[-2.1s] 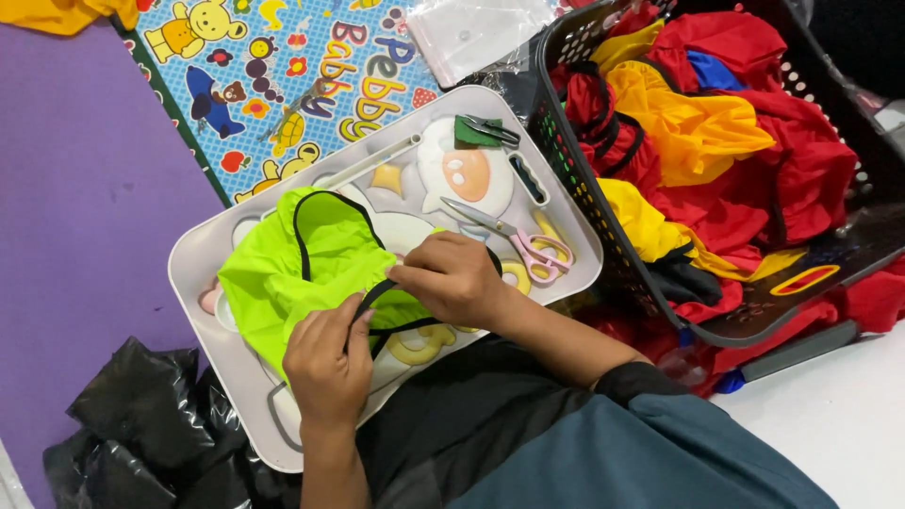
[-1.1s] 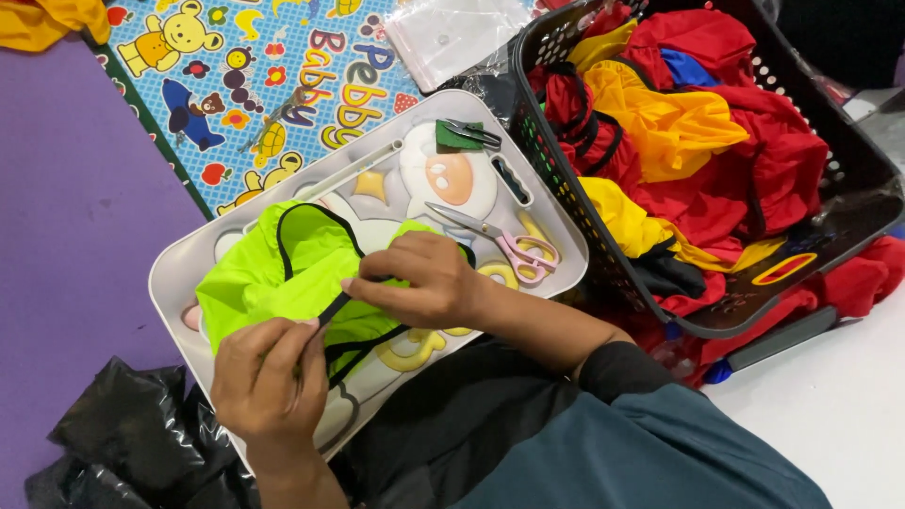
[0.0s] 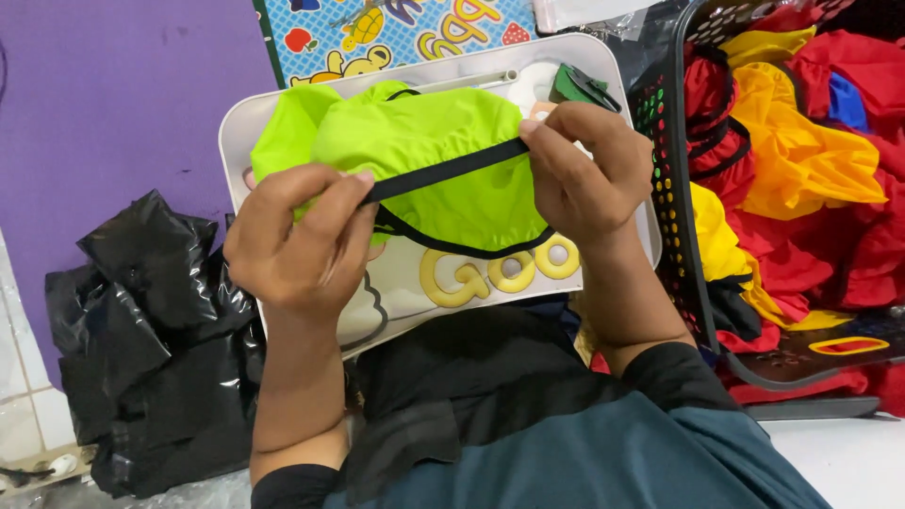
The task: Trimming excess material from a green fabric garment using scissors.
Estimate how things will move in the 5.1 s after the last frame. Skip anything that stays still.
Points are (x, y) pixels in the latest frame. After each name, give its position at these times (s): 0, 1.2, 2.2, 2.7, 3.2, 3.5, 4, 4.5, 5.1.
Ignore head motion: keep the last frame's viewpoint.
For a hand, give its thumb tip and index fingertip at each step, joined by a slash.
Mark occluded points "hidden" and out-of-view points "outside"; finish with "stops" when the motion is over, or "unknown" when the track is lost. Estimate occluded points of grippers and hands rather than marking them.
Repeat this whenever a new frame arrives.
neon green garment with black trim: (417, 163) (426, 187) (384, 168) (408, 170) (399, 167) (401, 173) (411, 168) (408, 171) (430, 170)
left hand: (365, 181)/(362, 188) (350, 187)/(360, 185) (409, 221)/(407, 183) (422, 227)/(414, 206) (439, 224)/(422, 206) (424, 225)/(415, 205) (423, 233)/(418, 189) (428, 232)/(432, 211) (424, 198)/(412, 181)
right hand: (531, 123)/(532, 129) (533, 121)/(531, 119) (443, 193)/(455, 183) (485, 174)/(488, 180) (485, 177)/(491, 182) (484, 173)/(491, 184) (478, 171)/(488, 185) (472, 175)/(479, 173) (488, 189)/(484, 172)

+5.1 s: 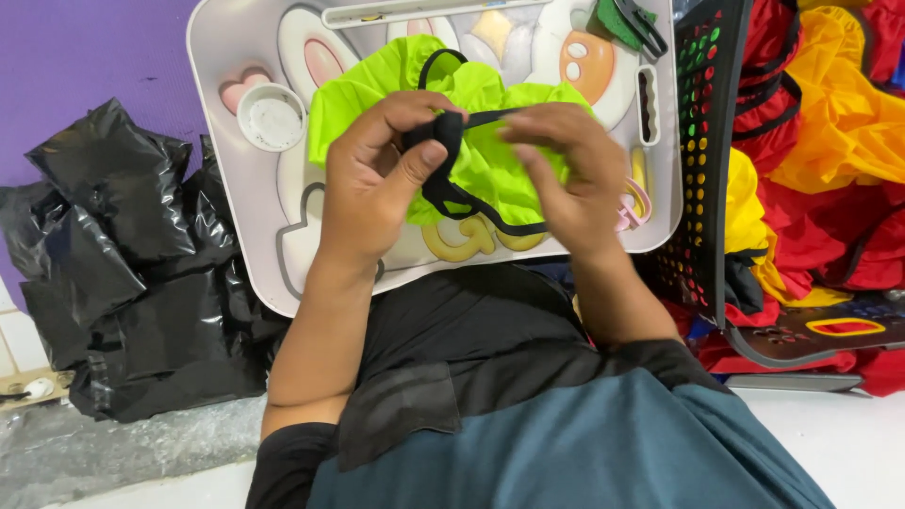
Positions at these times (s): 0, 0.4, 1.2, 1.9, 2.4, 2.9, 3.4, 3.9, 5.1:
neon green garment with black trim: (460, 120) (464, 136) (457, 134) (454, 126) (455, 121) (443, 121) (437, 104) stops
pink-handled scissors: (629, 202) (607, 188) (623, 180) (533, 168) (510, 168) (532, 168) (527, 164) (504, 176) (533, 166)
left hand: (448, 154)/(437, 132) (430, 132)/(417, 112) (416, 122)/(419, 103) (398, 113)/(391, 95) (403, 127)/(396, 110) (411, 131)/(403, 118) (418, 126)/(414, 110) (412, 123)/(406, 97) (419, 131)/(412, 115)
right hand: (519, 149)/(519, 129) (627, 215)/(639, 205) (630, 225)/(638, 221) (523, 247)/(552, 198) (531, 216)/(545, 191) (521, 231)/(555, 206) (541, 213)/(544, 202) (524, 218)/(527, 205) (527, 216)/(544, 210)

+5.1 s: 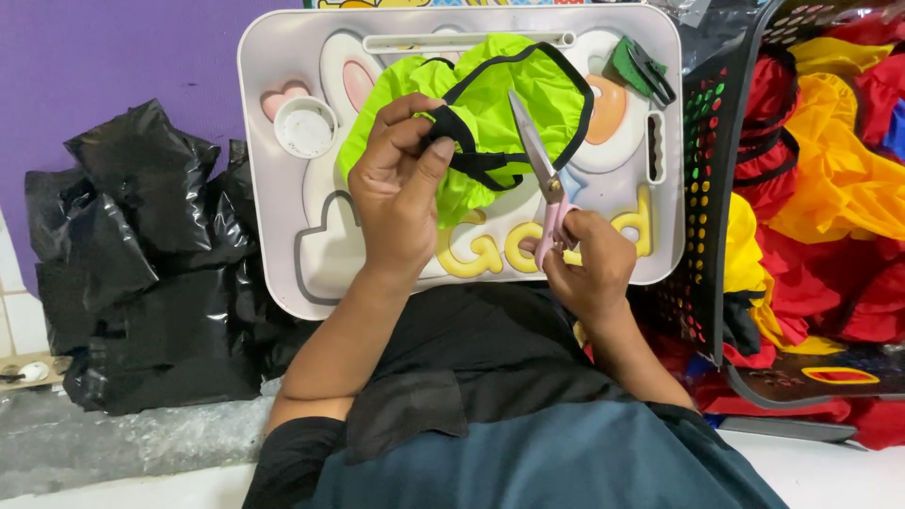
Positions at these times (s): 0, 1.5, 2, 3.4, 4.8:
neon green garment with black trim: (474, 120) (455, 113) (453, 116) (466, 108) (474, 110)
pink-handled scissors: (552, 187) (532, 190) (544, 193) (526, 193) (589, 185)
left hand: (449, 144)/(444, 128) (447, 152)/(445, 140) (448, 156)/(449, 148) (445, 140)/(453, 124) (455, 144)/(458, 131)
right hand: (538, 235)/(555, 230) (542, 239)/(555, 225) (552, 239)/(567, 221) (541, 233)/(545, 224) (579, 241)/(597, 224)

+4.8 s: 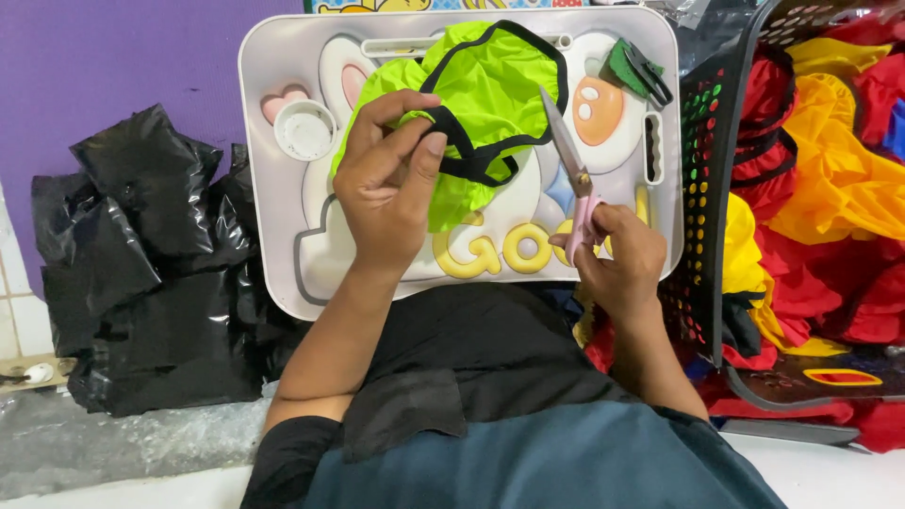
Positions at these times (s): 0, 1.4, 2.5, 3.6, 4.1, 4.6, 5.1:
neon green garment with black trim: (460, 110) (475, 119) (475, 128) (467, 132) (457, 143) (479, 144) (508, 143)
pink-handled scissors: (581, 181) (612, 187) (858, 257) stops
left hand: (442, 144)/(445, 132) (464, 157)/(457, 138) (449, 163)/(448, 149) (454, 153)/(457, 145) (455, 159)/(451, 147) (489, 218)/(507, 179) (478, 219)/(498, 195)
right hand: (573, 237)/(590, 219) (620, 244)/(631, 231) (868, 403)/(890, 334) (662, 180)/(680, 165) (603, 186)/(641, 159) (514, 226)/(529, 190) (527, 219)/(532, 193)

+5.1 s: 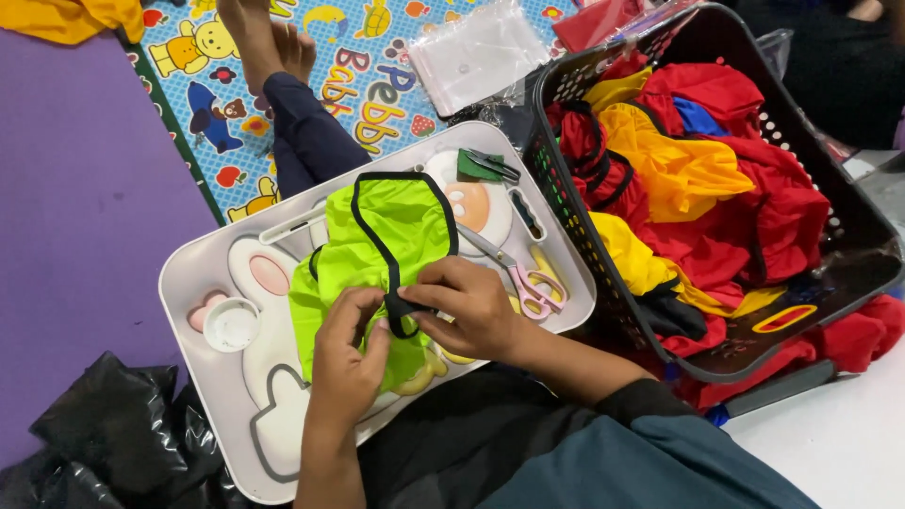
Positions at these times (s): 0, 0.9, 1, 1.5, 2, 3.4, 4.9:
neon green garment with black trim: (375, 266) (366, 279) (369, 279) (378, 272) (366, 291) (342, 271) (256, 244)
left hand: (385, 330)/(389, 305) (371, 322)/(375, 312) (365, 315)/(372, 309) (352, 285)/(364, 284) (334, 265)/(338, 272) (345, 287)/(354, 309) (239, 272)/(250, 251)
right hand: (418, 311)/(406, 293) (411, 293)/(411, 281) (403, 279)/(402, 273) (375, 301)/(366, 276) (389, 237)/(381, 233) (348, 287)/(351, 293) (338, 221)/(329, 205)

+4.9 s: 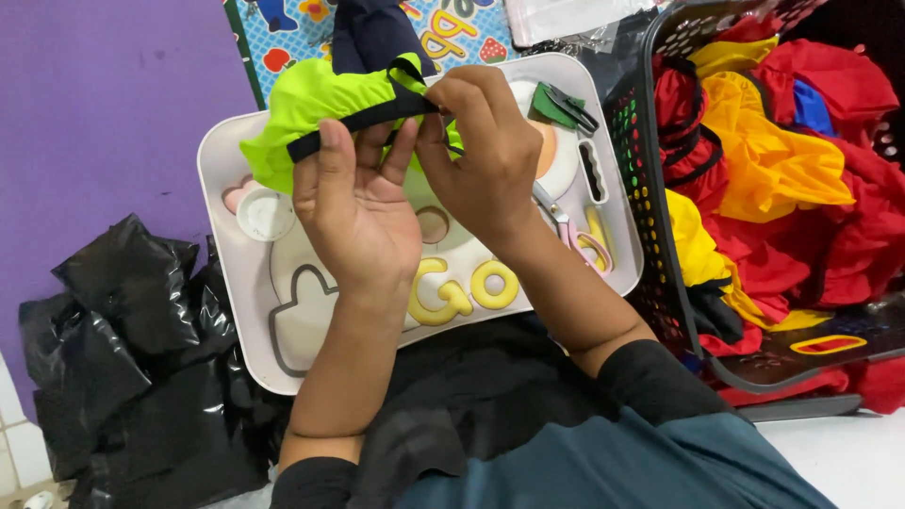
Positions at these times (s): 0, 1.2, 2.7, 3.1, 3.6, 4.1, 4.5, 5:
neon green garment with black trim: (346, 113) (307, 150) (350, 139) (353, 146) (372, 155) (361, 174) (346, 151) (348, 164)
left hand: (327, 136)/(342, 117) (288, 150)/(314, 140) (402, 150)/(371, 111) (387, 142)/(378, 112) (388, 151)/(386, 149) (398, 176)/(382, 159) (385, 162)/(378, 175) (404, 188)/(384, 172)
right hand: (429, 116)/(431, 90) (405, 138)/(418, 125) (420, 145)/(433, 126) (419, 143)/(420, 114) (431, 148)/(419, 154) (412, 170)/(415, 158) (413, 158)/(421, 148) (417, 166)/(431, 154)

